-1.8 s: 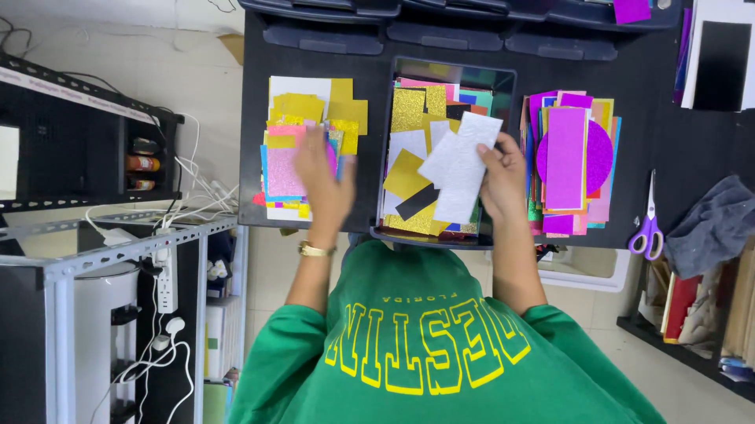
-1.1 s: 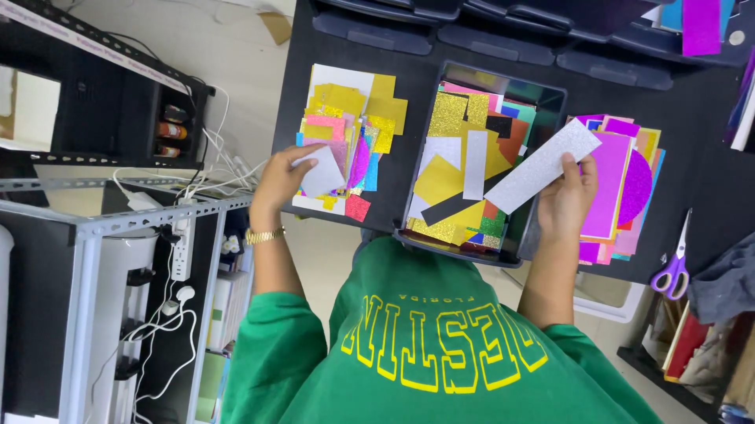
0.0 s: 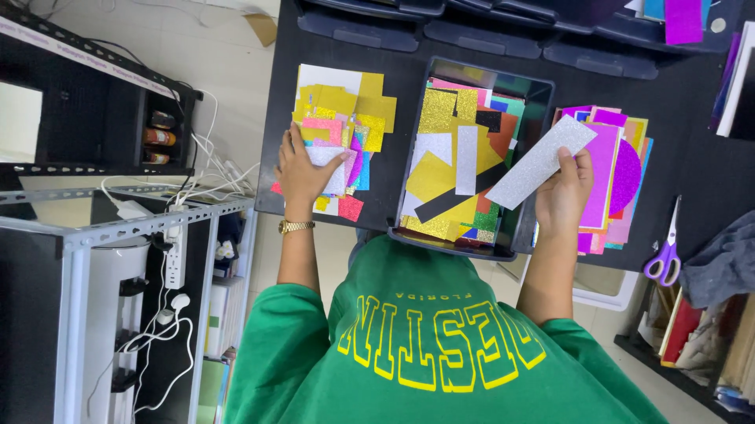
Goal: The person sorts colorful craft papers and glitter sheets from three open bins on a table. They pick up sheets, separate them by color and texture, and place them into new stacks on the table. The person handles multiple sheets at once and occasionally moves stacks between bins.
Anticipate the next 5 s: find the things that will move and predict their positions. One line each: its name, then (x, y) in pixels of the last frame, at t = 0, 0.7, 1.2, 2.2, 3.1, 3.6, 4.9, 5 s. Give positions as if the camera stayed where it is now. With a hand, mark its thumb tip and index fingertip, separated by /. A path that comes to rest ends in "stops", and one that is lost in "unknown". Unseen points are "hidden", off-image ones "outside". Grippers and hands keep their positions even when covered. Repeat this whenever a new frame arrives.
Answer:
long silver glitter rectangle: (540, 161) (369, 180) (369, 185) (399, 171) (312, 184) (316, 178) (346, 197) (351, 194)
gold paper square: (429, 177) (433, 179) (433, 186) (427, 191) (350, 217) (353, 212) (401, 167) (404, 165)
wide silver glitter sheet: (433, 148) (433, 148) (433, 148) (433, 148) (433, 148) (433, 148) (376, 193) (377, 191)
left hand: (348, 155)/(292, 124) (378, 188)/(361, 162) (375, 191)/(366, 169) (401, 169)/(390, 154) (338, 208)/(306, 194) (338, 210)/(307, 190) (385, 199)/(336, 198) (387, 201)/(347, 198)
right hand: (564, 151)/(567, 146) (438, 191)/(455, 165) (445, 182)/(456, 162) (451, 177)/(453, 165) (443, 107)/(457, 89) (436, 173)/(444, 138) (418, 191)/(396, 182) (401, 205)/(386, 182)

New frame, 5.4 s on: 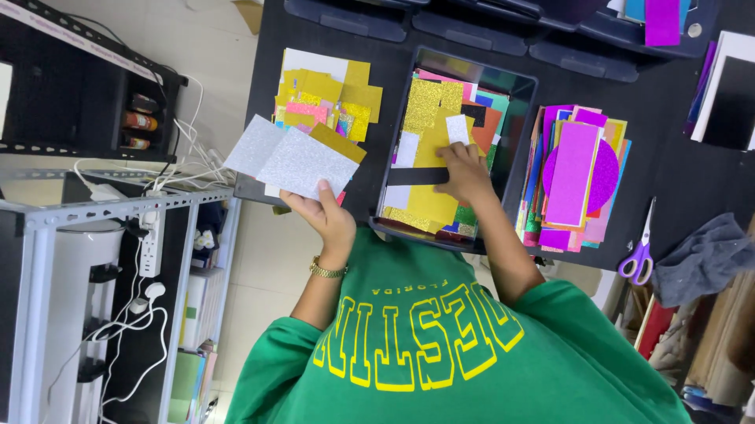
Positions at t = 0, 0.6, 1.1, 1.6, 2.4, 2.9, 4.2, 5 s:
long silver glitter rectangle: (257, 148) (199, 153) (116, 233) (108, 197) (298, 106) (414, 138) (361, 192) (341, 135)
gold paper square: (337, 144) (285, 144) (203, 196) (200, 177) (356, 151) hidden hidden hidden
wide silver glitter sheet: (307, 165) (262, 167) (188, 228) (178, 206) (324, 154) (399, 186) (374, 234) (364, 181)
long black paper strip: (429, 175) (462, 131) (307, 129) stops
large gold sheet: (433, 159) (433, 159) (433, 159) (433, 159) (443, 161) (441, 198) (393, 203) (368, 132)
gold glitter rectangle: (421, 107) (421, 107) (421, 107) (421, 107) (421, 107) (421, 107) (417, 105) (413, 137)
left hand: (324, 177)/(279, 171) (281, 181)/(237, 180) (208, 240)/(166, 249) (196, 218)/(155, 228) (327, 175)/(301, 149) (389, 192)/(380, 167) (374, 248)/(363, 217) (360, 192)/(340, 163)
right hand: (436, 190)/(437, 156) (463, 139)/(466, 148) (311, 135)/(315, 133) (421, 148)/(430, 114) (478, 129)/(478, 118) (440, 139)/(433, 121) (426, 120)/(440, 103) (428, 151)/(436, 130)

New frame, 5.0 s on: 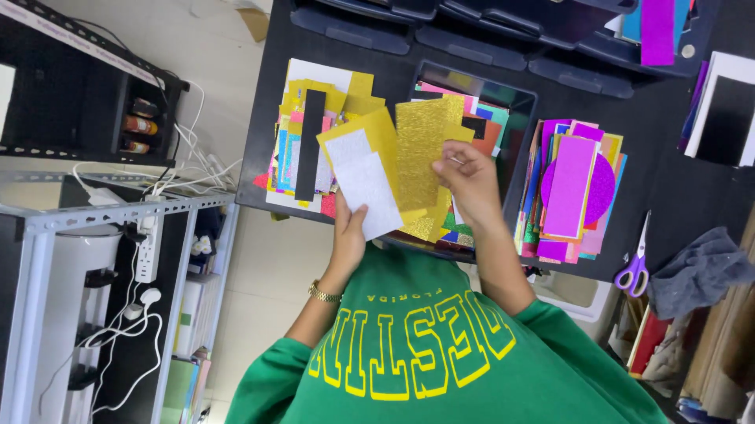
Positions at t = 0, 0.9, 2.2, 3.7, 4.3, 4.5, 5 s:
narrow silver glitter strip: (441, 170) (441, 170) (441, 170) (441, 170) (302, 148) (307, 139) (307, 139)
short silver glitter rectangle: (400, 196) (400, 196) (399, 192) (269, 169) (269, 169) (269, 169) hidden
large gold sheet: (375, 147) (354, 174) (226, 152) (151, 165) (152, 168) (167, 159) (283, 120)
gold glitter rectangle: (420, 153) (347, 201) (221, 188) (140, 195) (142, 201) (156, 193) (263, 152)
medium gold sheet: hidden (422, 179) (422, 179) (422, 179) (422, 179) (422, 179) (446, 183)
left hand: (365, 205)/(346, 176) (361, 209)/(331, 196) (253, 207)/(214, 209) (179, 207)/(135, 211) (178, 216)/(136, 217) (190, 207)/(150, 207) (282, 173)/(245, 160)
right hand: (434, 166)/(442, 146) (387, 204)/(379, 182) (386, 191)/(397, 182) (308, 153)/(305, 152) (299, 146)/(319, 147) (399, 131)/(409, 132) (456, 200)/(467, 191)

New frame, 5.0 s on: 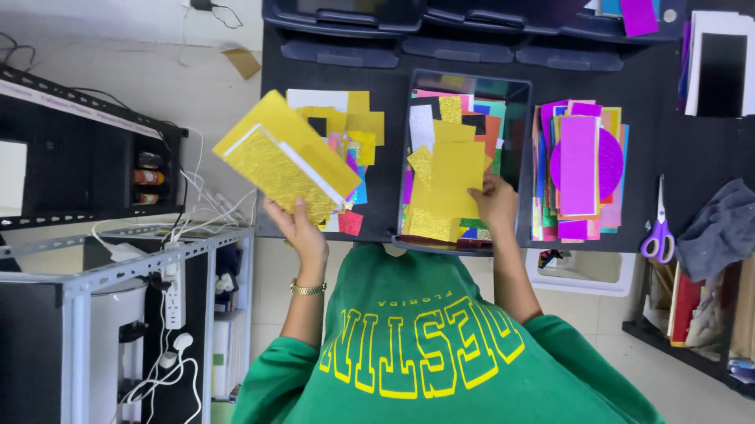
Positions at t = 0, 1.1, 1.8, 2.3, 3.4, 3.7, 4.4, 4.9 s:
large gold sheet: (295, 144) (391, 171) (280, 186) (251, 186) (165, 237) (187, 204) (403, 140) (486, 165)
gold glitter rectangle: (281, 177) (384, 206) (285, 224) (256, 222) (174, 271) (192, 237) (374, 166) (454, 184)
gold glitter strip: (421, 165) (421, 165) (441, 175) (428, 218) (321, 172) stops
small gold glitter piece: (431, 225) (431, 225) (431, 225) (425, 230) (307, 169) (307, 169) hidden hidden
large gold sheet: (454, 133) (454, 133) (454, 133) (454, 133) (454, 133) (447, 177) (527, 133) (495, 166)
left hand: (300, 194)/(263, 188) (404, 215)/(365, 212) (309, 230)/(275, 239) (284, 233)/(251, 240) (208, 272)/(177, 290) (224, 247)/(192, 259) (373, 196)/(351, 176) (458, 207)/(447, 178)
right hand: (470, 192)/(479, 182) (459, 184)/(460, 200) (451, 194)/(457, 172) (440, 227)/(439, 208) (355, 157)/(359, 152) (435, 179)/(471, 153) (533, 149)/(561, 129) (506, 172)/(502, 151)

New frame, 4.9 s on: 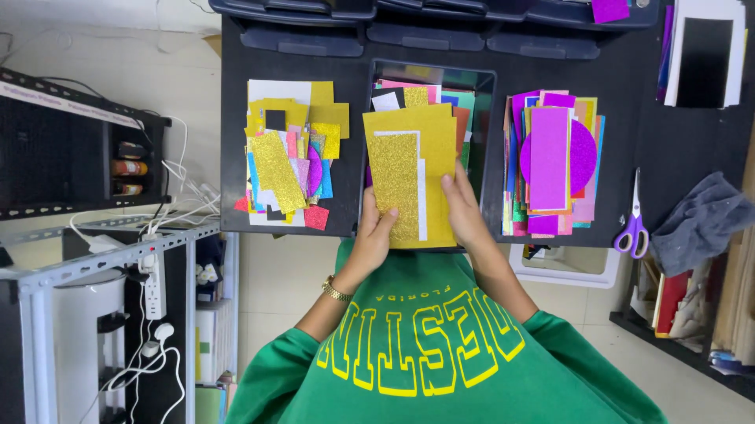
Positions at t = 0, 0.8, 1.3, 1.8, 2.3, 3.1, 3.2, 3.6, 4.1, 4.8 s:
large gold sheet: (427, 165) (438, 230) (238, 151) (195, 166) (165, 172) (132, 163) (130, 160) (122, 160) (118, 187) (113, 200)
gold glitter rectangle: (395, 185) (411, 229) (238, 187) (199, 206) (168, 209) (129, 200) (127, 198) (122, 198) (120, 222) (120, 234)
large gold sheet: (442, 165) (404, 155) (194, 109) (135, 143) (113, 148) (70, 140) (67, 136) (51, 135) (55, 170) (54, 187)
black card with silver glitter strip: (386, 102) (386, 102) (386, 102) (386, 102) (382, 120) (380, 129) (381, 130) (397, 109) (294, 131) (261, 151)
left hand: (398, 209)/(389, 178) (406, 250)/(404, 218) (262, 210)/(216, 195) (222, 225)/(173, 225) (190, 226)/(141, 222) (155, 213)/(98, 202) (150, 214)/(98, 202) (145, 215)/(92, 205) (145, 238)/(93, 234) (145, 250)/(95, 251)
right hand: (444, 173)/(446, 150) (410, 192)/(411, 167) (365, 313)/(352, 325) (367, 290)/(366, 304) (368, 146)/(395, 131) (377, 137)/(404, 119) (376, 135)/(406, 118) (397, 116)/(419, 103) (298, 138)/(311, 116) (278, 159)/(277, 137)

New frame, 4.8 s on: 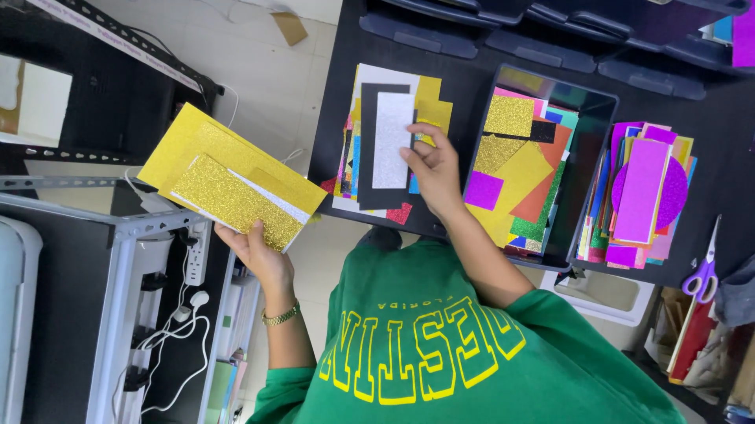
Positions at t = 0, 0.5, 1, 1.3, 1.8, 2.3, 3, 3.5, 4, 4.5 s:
large gold sheet: (236, 167) (286, 147) (292, 133) (225, 155) (230, 158) (261, 130) (540, 154) (304, 191) (293, 174) (403, 134)
gold glitter rectangle: (236, 203) (279, 184) (283, 168) (226, 194) (232, 194) (261, 171) (504, 166) (295, 227) (283, 208) (372, 157)
large gold sheet: (170, 144) (236, 105) (243, 83) (156, 122) (166, 129) (199, 93) (538, 103) (255, 161) (254, 136) (385, 71)
black card with silver glitter strip: (389, 143) (426, 170) (422, 140) (383, 148) (388, 148) (391, 137) stops
purple glitter square: (483, 191) (483, 191) (483, 191) (483, 191) (483, 191) (487, 192) (512, 216) (392, 171) (374, 167) (374, 167)
long gold paper strip: (519, 179) (519, 179) (519, 179) (519, 179) (519, 179) (519, 179) (519, 179) (519, 179) (519, 179) (507, 193)
left hand: (256, 222)/(211, 215) (301, 214)/(314, 200) (312, 191)/(311, 172) (256, 209)/(252, 190) (258, 210)/(255, 192) (284, 192)/(285, 181) (514, 209)/(516, 193) (323, 237)/(317, 225) (296, 224)/(281, 203) (376, 182)/(326, 132)
right hand: (406, 153)/(412, 131) (445, 187)/(461, 162) (436, 149)/(445, 136) (391, 151)/(397, 139) (393, 152)/(398, 146) (495, 175)/(510, 177) (526, 229)/(535, 220) (401, 166)/(405, 155) (469, 143)/(479, 134) (545, 179)/(558, 169)

